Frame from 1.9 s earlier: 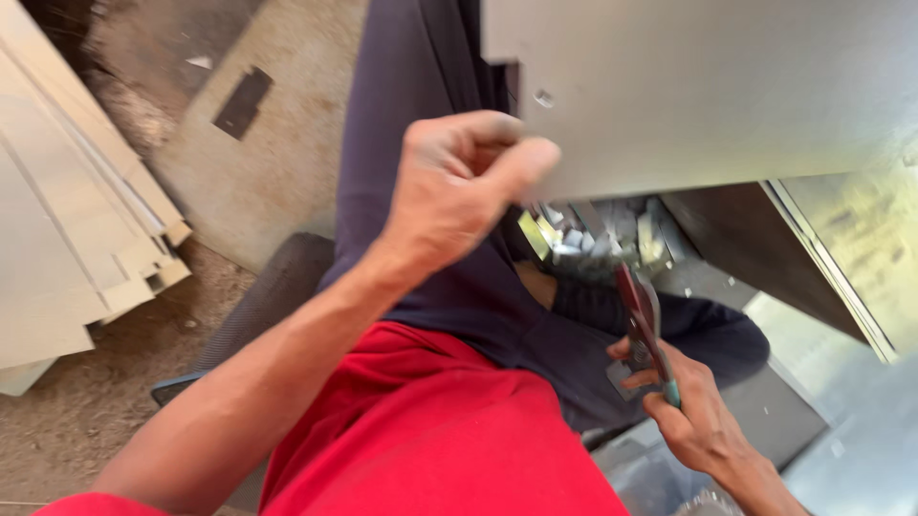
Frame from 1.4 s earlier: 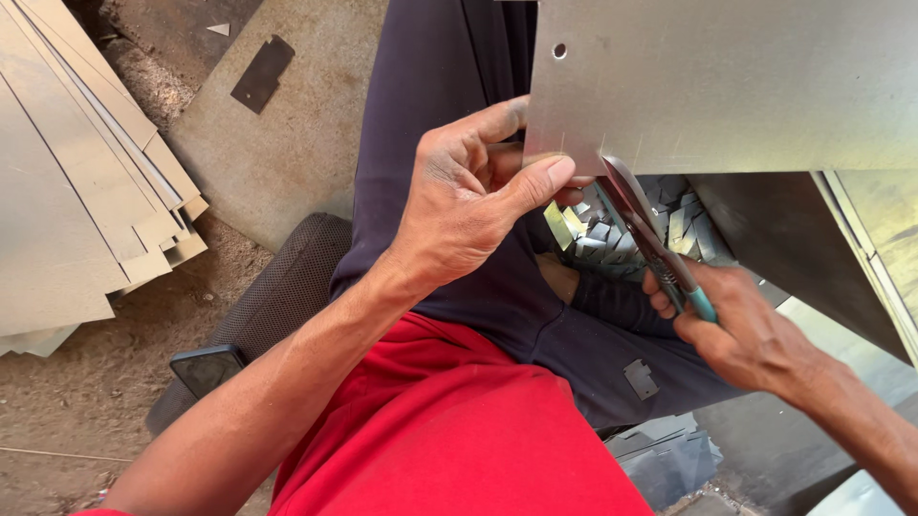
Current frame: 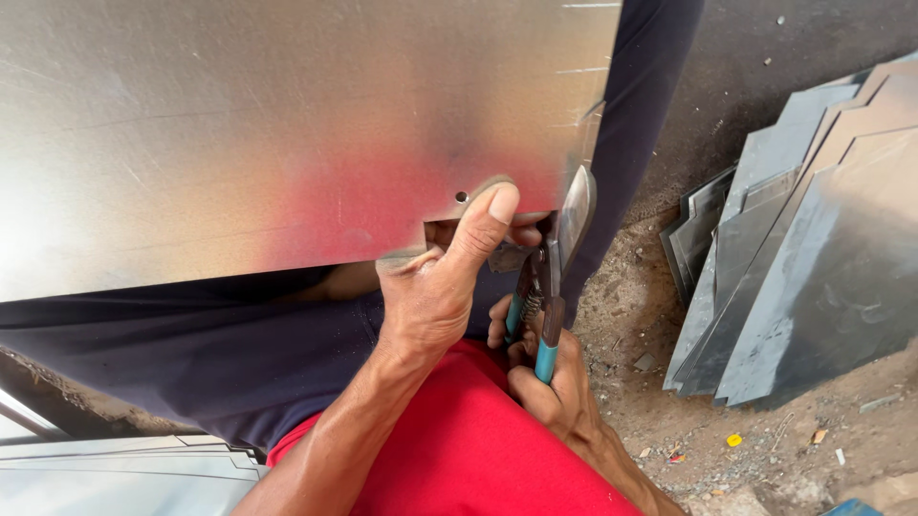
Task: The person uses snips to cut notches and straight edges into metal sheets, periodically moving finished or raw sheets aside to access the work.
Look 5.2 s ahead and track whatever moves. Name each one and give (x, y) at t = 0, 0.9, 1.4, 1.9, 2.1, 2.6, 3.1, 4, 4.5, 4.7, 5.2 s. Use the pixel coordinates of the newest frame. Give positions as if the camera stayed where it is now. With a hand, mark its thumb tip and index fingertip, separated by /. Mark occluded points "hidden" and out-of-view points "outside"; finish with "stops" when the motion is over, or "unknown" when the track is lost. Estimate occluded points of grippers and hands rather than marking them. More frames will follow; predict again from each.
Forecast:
tin snips with teal handles: (552, 275) (446, 306) (386, 214) (381, 183) (406, 175) (348, 239) (380, 221) (364, 245) (342, 265) (403, 275) (412, 311)
large metal sheet with notched corners: (287, 129) outside outside outside outside outside outside outside outside outside outside
left hand: (502, 204)/(506, 188) (139, 374)/(120, 346) (109, 376)/(120, 349) (41, 390)/(63, 344) (62, 373)/(78, 339) (80, 363)/(92, 340) (71, 373)/(80, 348) (43, 393)/(56, 376) (50, 366)/(83, 356) outside outside
right hand: (529, 381)/(498, 320) (495, 366)/(489, 356) (440, 317)/(403, 274) (420, 258)/(403, 218) (459, 255)/(452, 228) (372, 350)/(375, 347) (418, 303)/(421, 271) (391, 347)/(366, 312) (376, 351)/(371, 337) (460, 346)/(453, 331) (450, 280)/(463, 237)

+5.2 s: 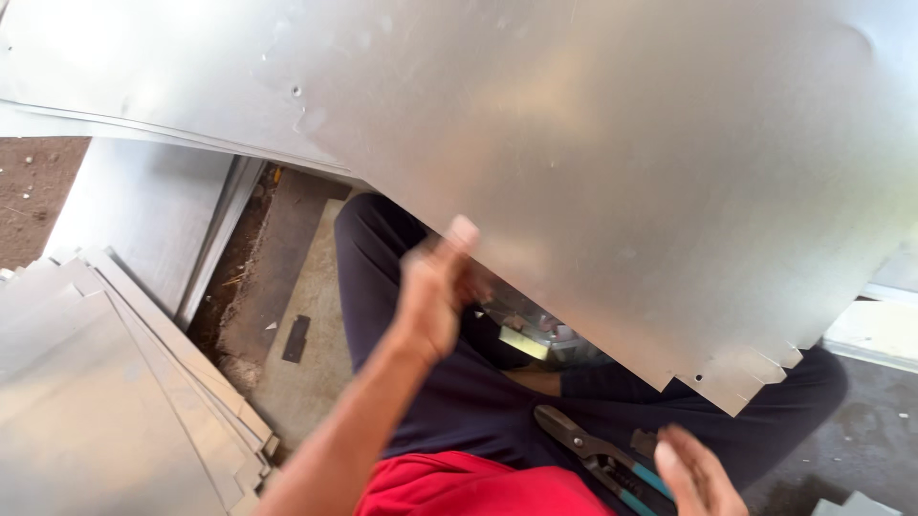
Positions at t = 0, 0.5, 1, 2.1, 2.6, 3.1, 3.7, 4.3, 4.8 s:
large metal sheet with notched corners: (617, 165) (600, 119) outside hidden outside outside hidden hidden hidden
large metal sheet with folded edge: (892, 294) (892, 294) (892, 294) (892, 294) (892, 294) (892, 294) (892, 294) (826, 157) outside
left hand: (465, 232)/(479, 255) (445, 305)/(440, 282) outside outside outside outside outside (455, 236)/(466, 216) outside
right hand: (665, 450)/(677, 430) (752, 318)/(745, 310) outside outside outside outside (680, 231)/(686, 218) (718, 267)/(712, 272) outside

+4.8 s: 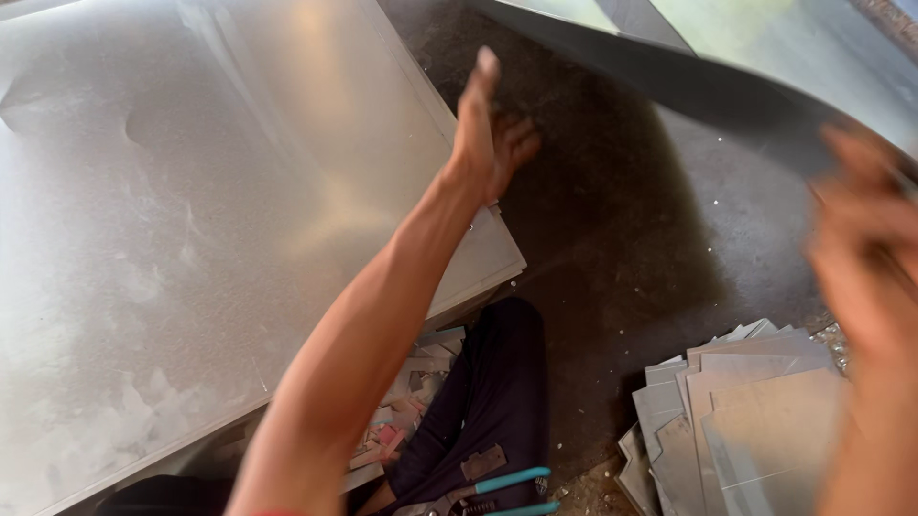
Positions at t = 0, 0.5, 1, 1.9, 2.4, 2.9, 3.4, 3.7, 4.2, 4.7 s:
tin snips with teal handles: (470, 500) (470, 500) (470, 500) (470, 500) (470, 500) (470, 500) (470, 500) (470, 500) (645, 401) (634, 431)
large metal sheet with folded edge: (717, 93) (653, 258) (394, 269) (398, 361) (442, 325) (439, 321) (448, 321) (447, 326) (438, 339) (404, 409)
small dark notched metal template: (483, 463) (483, 463) (483, 463) (588, 416) (622, 315) (542, 370) (644, 308) (547, 370) (642, 362) (642, 362)
left hand: (486, 47)/(491, 94) (546, 171)/(539, 170) (279, 323)/(257, 313) (522, 431)/(496, 412) (527, 359)/(567, 304) (537, 362)/(566, 304) (530, 359)/(566, 307) (543, 364)/(566, 302) (606, 395)/(600, 380) (402, 476)/(393, 469)
right hand: (809, 138)/(780, 139) (725, 333)/(708, 343) (693, 381)/(684, 394) (614, 433)/(613, 415) (651, 324)/(653, 309) (651, 330)/(654, 317) (669, 314)/(664, 301) (617, 355)/(618, 340) (668, 425)/(647, 377) (714, 486)/(711, 459)

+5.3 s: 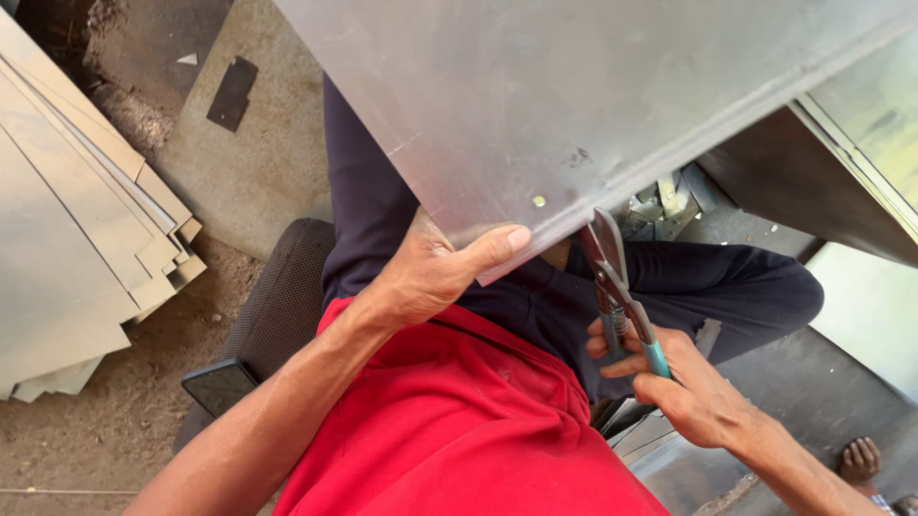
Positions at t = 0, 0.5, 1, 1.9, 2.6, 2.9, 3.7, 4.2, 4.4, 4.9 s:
tin snips with teal handles: (617, 294) (640, 295) (709, 368) (719, 354) (690, 336) (788, 320) (797, 384) (807, 349) (795, 318) (802, 310)
large metal sheet with folded edge: (559, 93) (563, 122) (684, 101) (701, 140) (677, 110) (625, 53) (682, 30) (810, 71) (831, 94) (807, 96)
left hand: (520, 238)/(514, 199) (500, 215)/(504, 178) (749, 260)/(738, 255) (757, 293)/(750, 281) (723, 292)/(718, 290) (678, 265)/(684, 246) (695, 297)/(706, 243) (864, 261)/(855, 257) (881, 266)/(868, 262) (884, 263)/(874, 260)
right hand: (646, 388)/(600, 327) (659, 371)/(649, 359) (641, 439)/(617, 368) (646, 390)/(634, 363) (638, 350)/(622, 340) (711, 382)/(703, 375) (689, 412)/(681, 395) (714, 390)/(704, 333) (710, 356)/(701, 316) (702, 346)/(689, 322)

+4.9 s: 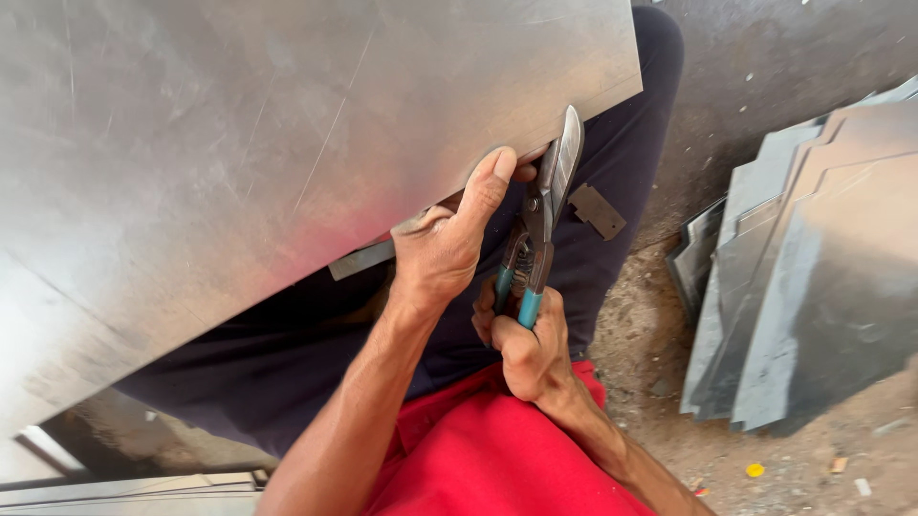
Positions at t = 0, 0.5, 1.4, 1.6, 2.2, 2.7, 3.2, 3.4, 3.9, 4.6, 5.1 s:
tin snips with teal handles: (542, 222) (592, 333) (451, 314) (449, 302) (568, 299) (547, 266) (556, 282) (583, 270) (517, 289) (588, 263) (543, 276)
large metal sheet with folded edge: (273, 151) (207, 276) (206, 289) (205, 287) (181, 248) (249, 215) (260, 224) (269, 218) (244, 225) (251, 221) (238, 219)
left hand: (505, 163)/(517, 150) (289, 354)/(297, 341) (306, 393)/(284, 348) (315, 396)/(297, 355) (357, 292)/(373, 278) (474, 225)/(488, 206) (443, 252)/(458, 236) (448, 251)/(459, 230) (460, 235)/(463, 213) (448, 243)/(466, 221) (457, 229)/(462, 206)
right hand: (502, 325)/(482, 310) (642, 393)/(593, 337) (503, 358)/(494, 342) (511, 343)/(510, 329) (594, 395)/(562, 364) (543, 370)/(525, 351) (582, 380)/(568, 354) (627, 355)/(615, 342) (497, 405)/(478, 369) (629, 348)/(612, 318) (546, 393)/(520, 349)

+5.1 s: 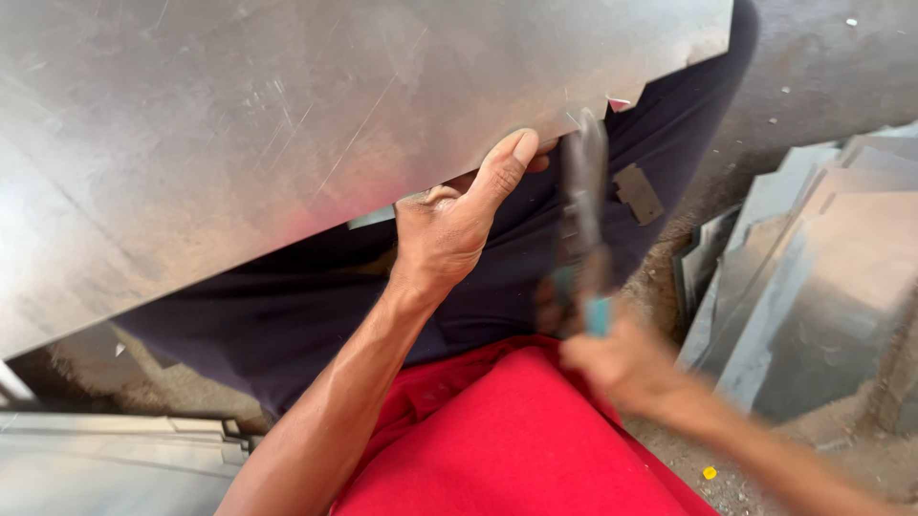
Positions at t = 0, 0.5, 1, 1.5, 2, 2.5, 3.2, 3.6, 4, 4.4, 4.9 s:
tin snips with teal handles: (584, 229) (611, 202) (622, 257) (625, 246) (624, 263) (557, 206) (522, 240) (558, 205) (621, 234) (635, 182) (577, 241)
large metal sheet with folded edge: (287, 115) (272, 102) (297, 90) (301, 71) (329, 88) (258, 153) (244, 158) (250, 137) (262, 126) (291, 125) (257, 178)
left hand: (519, 159)/(521, 139) (541, 126)/(539, 116) (602, 101)/(600, 87) (644, 130)/(636, 107) (235, 229)/(270, 242) (375, 197)/(415, 182) (456, 165)/(461, 139) (470, 143)/(471, 125) (524, 123)/(524, 119) (539, 173)/(506, 134) (42, 455)/(47, 427)
right hand: (574, 345)/(549, 301) (610, 287)/(608, 272) (604, 333)/(594, 330) (611, 328)/(600, 323) (627, 330)/(611, 327) (612, 298)/(576, 262) (507, 362)/(485, 316) (561, 293)/(558, 283) (608, 317)/(597, 309) (603, 280)/(585, 265) (584, 307)/(563, 305)

